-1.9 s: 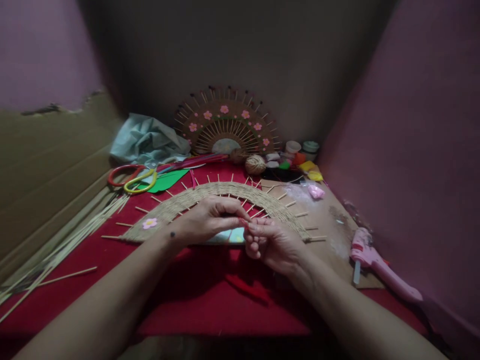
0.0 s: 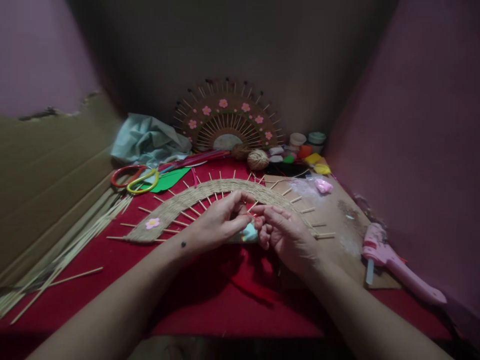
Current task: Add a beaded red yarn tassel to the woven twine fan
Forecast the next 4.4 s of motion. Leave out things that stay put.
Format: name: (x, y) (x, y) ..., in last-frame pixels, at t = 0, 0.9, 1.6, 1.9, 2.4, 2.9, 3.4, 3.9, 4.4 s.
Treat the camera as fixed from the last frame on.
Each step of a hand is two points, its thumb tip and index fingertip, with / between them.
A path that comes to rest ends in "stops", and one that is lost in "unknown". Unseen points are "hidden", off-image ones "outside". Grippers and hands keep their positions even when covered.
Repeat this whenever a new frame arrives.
red yarn tassel: (251, 287) (249, 288) (221, 270) (230, 269) (237, 276) (237, 279) (239, 285) (248, 284) (250, 287)
left hand: (255, 215)/(256, 207) (250, 212)/(248, 219) (197, 166)/(190, 170) (175, 156)/(171, 160) (186, 164)/(181, 166) (184, 162)/(175, 166) (194, 168)/(182, 172) (243, 192)/(232, 200) (243, 200)/(242, 204)
right hand: (260, 212)/(254, 212) (264, 211)/(268, 221) (239, 283)/(244, 277) (253, 279)/(256, 282) (245, 257)/(253, 263) (254, 234)/(250, 241) (255, 207)/(257, 223) (248, 213)/(247, 210) (246, 219)/(237, 210)

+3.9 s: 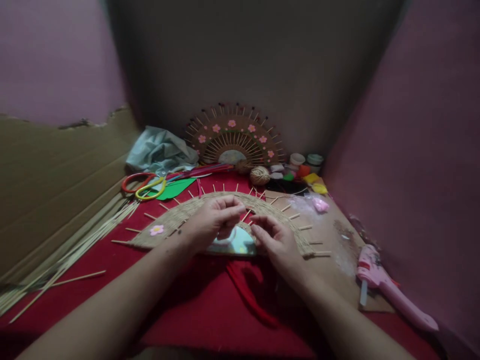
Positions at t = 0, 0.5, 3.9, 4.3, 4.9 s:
scissors with red and yellow handles: (151, 185) (151, 185) hidden (176, 242) (145, 195)

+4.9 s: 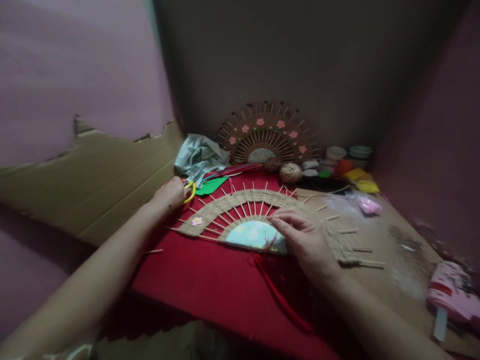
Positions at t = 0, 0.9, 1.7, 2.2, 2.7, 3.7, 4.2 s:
red yarn tassel: (276, 293) (285, 299) hidden hidden (245, 255) (262, 277) (270, 287)
left hand: (192, 190)/(180, 187) (292, 215)/(293, 216) (286, 311)/(269, 322) unknown
right hand: (272, 218)/(270, 222) (290, 205)/(287, 201) (294, 206)/(290, 206) (294, 209)/(291, 210) (301, 193)/(299, 194) (333, 153)/(338, 152) unknown

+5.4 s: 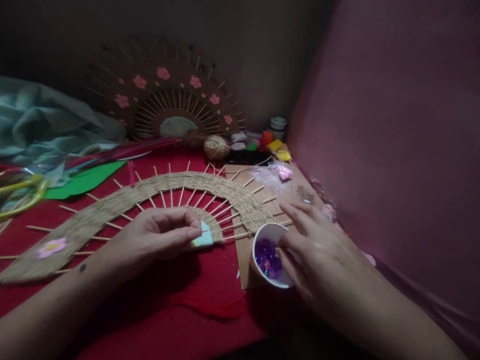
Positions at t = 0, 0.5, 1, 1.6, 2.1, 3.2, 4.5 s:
red yarn tassel: (206, 307) (200, 319) (205, 313) (213, 307) (217, 303) (127, 341) (136, 331)
purple bead: hidden hidden hidden (314, 254) hidden (172, 253) (171, 258)
left hand: (203, 231)/(195, 239) (206, 237)/(202, 246) (207, 235)/(201, 245) (205, 235)/(198, 246) (200, 237)/(194, 251) (141, 257)/(140, 269) (147, 264)/(147, 274)
right hand: (284, 244)/(286, 257) (275, 240)/(268, 249) (269, 243)/(271, 249) (317, 261)/(314, 258) unknown

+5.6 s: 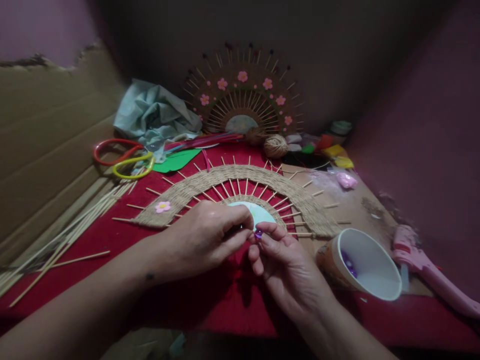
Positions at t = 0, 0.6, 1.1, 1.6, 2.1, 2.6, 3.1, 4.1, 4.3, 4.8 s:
left hand: (246, 230)/(247, 237) (248, 229)/(248, 236) (248, 229)/(247, 234) (251, 231)/(251, 233) (252, 232)/(253, 238) (250, 232)/(250, 241) (249, 236)/(257, 232) (251, 236)/(256, 236) (250, 238)/(261, 236) (252, 234)/(256, 240)

